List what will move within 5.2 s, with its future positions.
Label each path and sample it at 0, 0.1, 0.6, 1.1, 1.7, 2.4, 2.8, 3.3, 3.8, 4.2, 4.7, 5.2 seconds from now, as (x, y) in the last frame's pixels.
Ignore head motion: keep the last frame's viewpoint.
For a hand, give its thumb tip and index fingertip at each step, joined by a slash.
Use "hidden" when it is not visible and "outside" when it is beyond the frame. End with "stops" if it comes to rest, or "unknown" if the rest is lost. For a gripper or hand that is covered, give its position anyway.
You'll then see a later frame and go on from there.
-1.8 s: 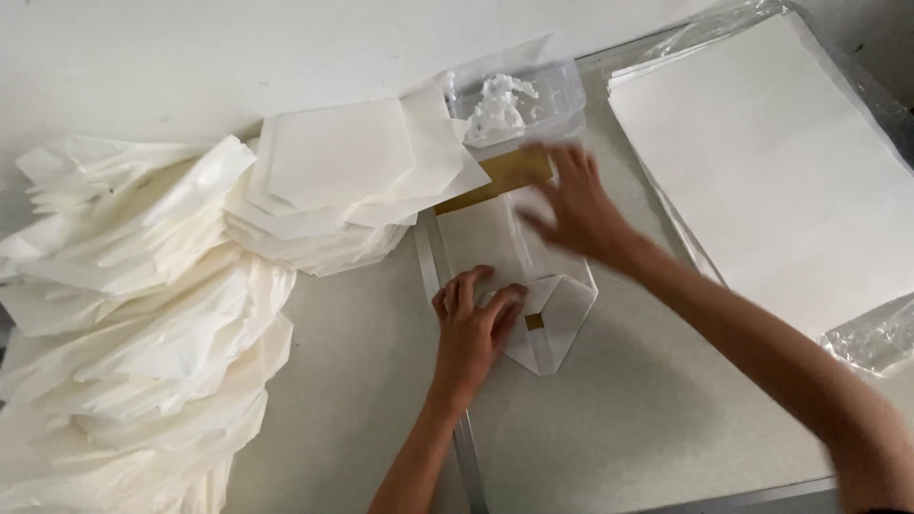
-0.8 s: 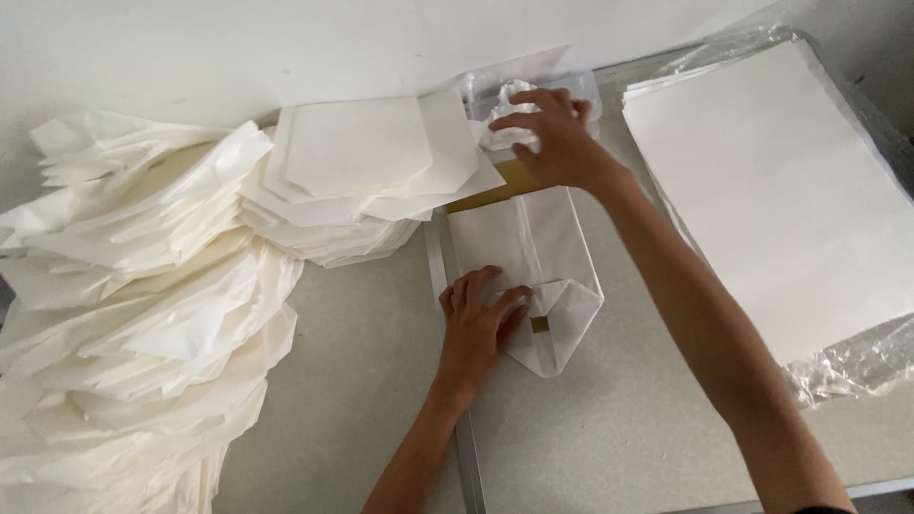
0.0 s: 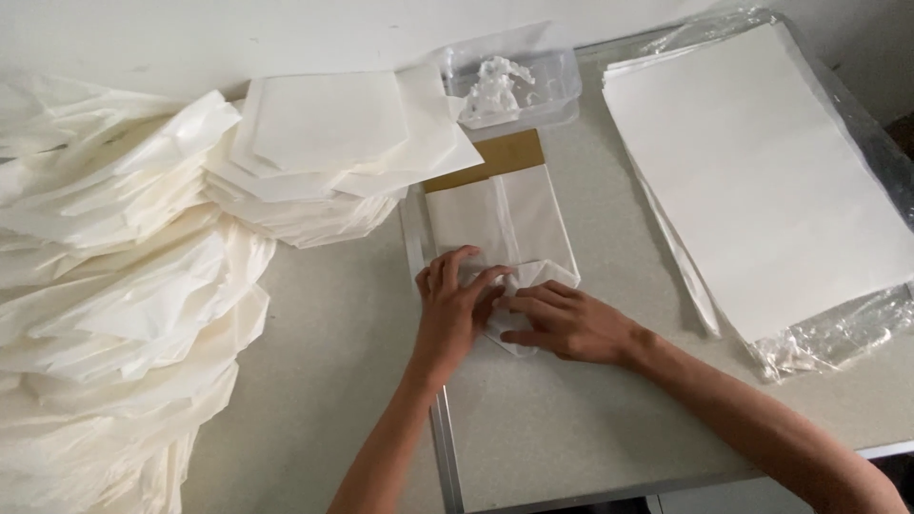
left hand: (499, 292)/(507, 272) (502, 289)/(509, 271) (501, 288)/(507, 273) (499, 288)/(509, 271) (493, 292)/(503, 287) (490, 289)/(503, 286) (500, 342)/(483, 327) (503, 343)/(483, 326) (495, 330)/(493, 329) (504, 326)/(494, 326) (509, 312)/(496, 318) (514, 302)/(501, 306)
right hand: (523, 325)/(496, 334) (525, 325)/(497, 337) (546, 308)/(530, 324) (559, 310)/(532, 316) (551, 339)/(530, 347) (548, 320)/(530, 313) (547, 326)/(528, 314) (550, 323)/(537, 322) (547, 322)/(530, 314) (549, 315)/(533, 268) (542, 309)/(530, 268) (534, 301)/(529, 265)

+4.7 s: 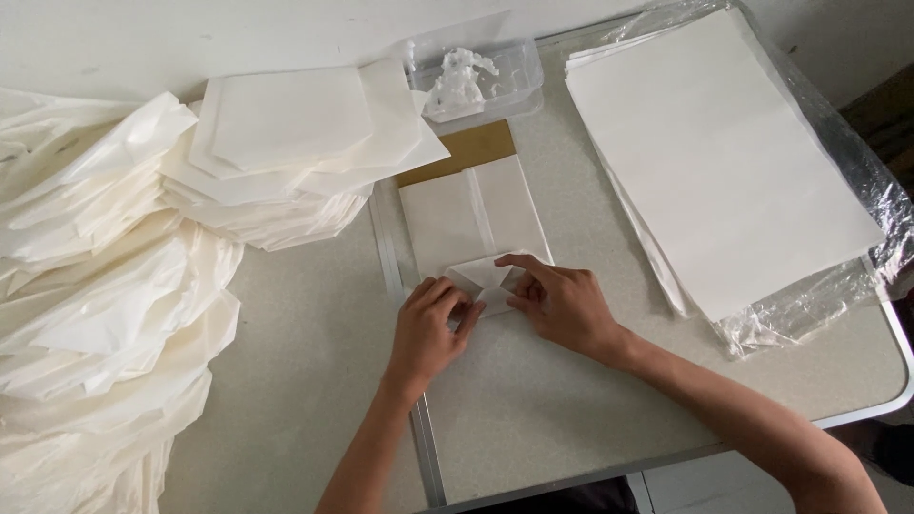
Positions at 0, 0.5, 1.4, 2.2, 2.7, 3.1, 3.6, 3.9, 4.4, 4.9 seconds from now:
left hand: (482, 304)/(470, 310) (487, 294)/(475, 299) (487, 288)/(474, 295) (501, 298)/(472, 283) (496, 306)/(468, 260) (476, 311)/(457, 251) (490, 288)/(462, 243) (471, 304)/(456, 241) (460, 317)/(464, 264) (473, 330)/(463, 297)
right hand: (515, 299)/(501, 260) (507, 291)/(500, 257) (505, 287)/(499, 249) (511, 293)/(495, 252) (506, 304)/(496, 248) (522, 299)/(504, 239) (497, 283)/(502, 231) (508, 284)/(502, 237) (523, 297)/(503, 242) (510, 296)/(499, 257)

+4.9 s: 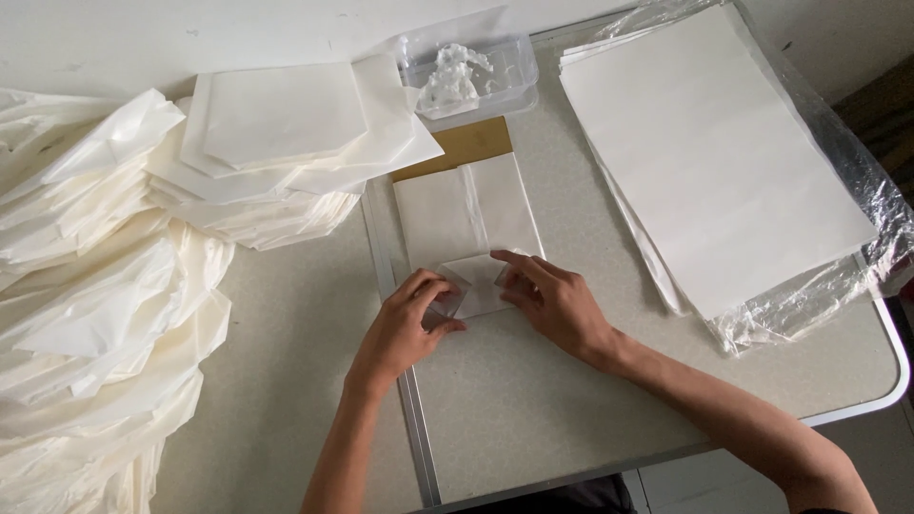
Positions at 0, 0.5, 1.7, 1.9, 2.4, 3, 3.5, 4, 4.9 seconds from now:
left hand: (468, 329)/(458, 296) (484, 311)/(465, 288) (459, 326)/(455, 321) (458, 323)/(455, 321) (458, 323)/(454, 320) (463, 319)/(452, 322) (471, 306)/(453, 321) (447, 300)/(431, 313) (477, 297)/(442, 303)
right hand: (504, 294)/(493, 256) (502, 297)/(493, 255) (516, 315)/(490, 297) (510, 315)/(483, 296) (511, 315)/(479, 296) (515, 305)/(488, 260) (505, 296)/(488, 257) (497, 288)/(493, 246) (504, 289)/(494, 230)

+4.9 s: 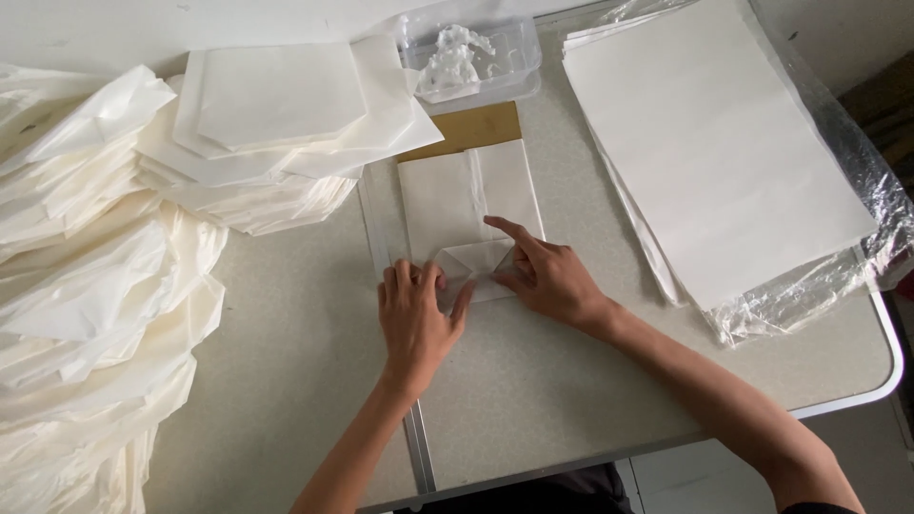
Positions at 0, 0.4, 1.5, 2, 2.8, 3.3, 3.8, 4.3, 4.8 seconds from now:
left hand: (474, 286)/(439, 292) (476, 281)/(435, 292) (481, 299)/(433, 288) (475, 286)/(433, 291) (474, 282)/(433, 291) (473, 297)/(433, 291) (477, 301)/(432, 289) (461, 300)/(432, 287) (475, 276)/(435, 271)
right hand: (501, 278)/(492, 219) (503, 281)/(492, 217) (502, 302)/(488, 224) (492, 279)/(489, 220) (494, 277)/(490, 214) (503, 298)/(487, 218) (501, 299)/(485, 223) (500, 294)/(485, 223) (509, 260)/(503, 217)

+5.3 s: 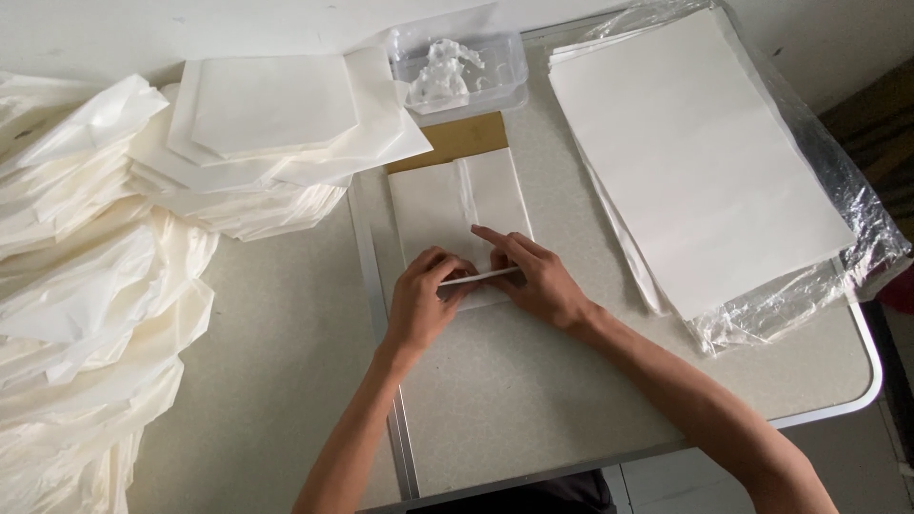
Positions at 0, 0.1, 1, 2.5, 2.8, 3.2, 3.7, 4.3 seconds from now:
white paper bag: (463, 231) (462, 231) (467, 235) (476, 263) (480, 270) (495, 293) (462, 236) (457, 236)
yellow-brown cardboard template: (453, 141) (453, 141) (458, 141) (421, 187) (422, 186) (413, 235) (330, 239) (327, 238)
left hand: (477, 282)/(474, 273) (474, 283)/(472, 277) (465, 242)/(448, 229) (460, 307)/(464, 266) (423, 263)/(401, 230) (373, 252)/(335, 219) (357, 257)/(357, 279) (365, 251)/(355, 272)
right hand: (491, 283)/(478, 232) (494, 284)/(477, 235) (486, 272)/(480, 215) (505, 250)/(522, 192) (514, 247)/(532, 177) (531, 251)/(532, 168) (577, 200)/(540, 175) (544, 231)/(554, 177)

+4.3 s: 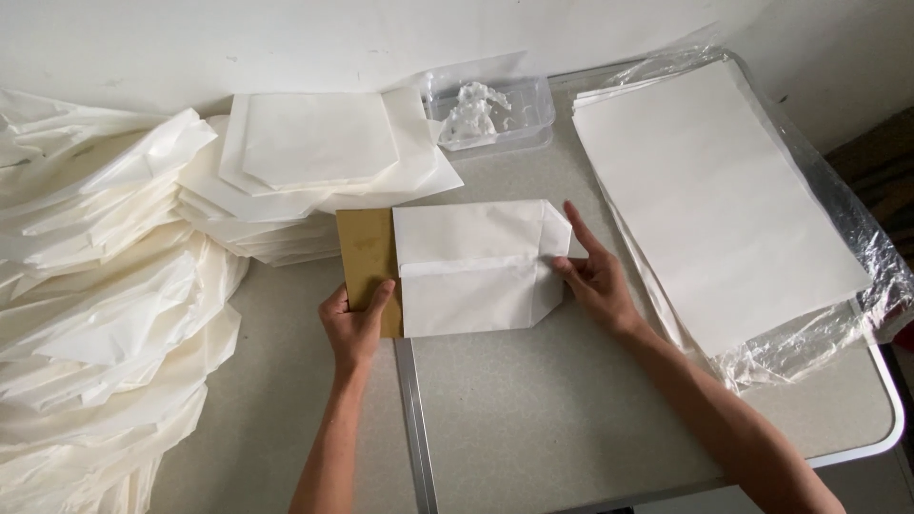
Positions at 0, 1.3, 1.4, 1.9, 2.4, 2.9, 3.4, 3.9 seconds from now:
white paper bag: (483, 267) (576, 199) (579, 186) (498, 268) (491, 267) (474, 256) (475, 262) (509, 251)
yellow-brown cardboard template: (368, 270) (447, 356) (481, 355) (522, 369) stops
left hand: (393, 280)/(382, 300) (380, 323)/(368, 286) (405, 345)/(379, 262) (479, 356)/(475, 341) (494, 352)/(503, 351) (481, 327)/(487, 324) (479, 332)/(492, 331) (451, 305)/(453, 303)
right hand: (567, 264)/(576, 212) (660, 234)/(684, 205) (665, 236)/(693, 207) (537, 334)/(546, 331) (527, 350)/(517, 348) (536, 315)/(557, 310) (529, 333)/(536, 337) (538, 322)/(541, 322)

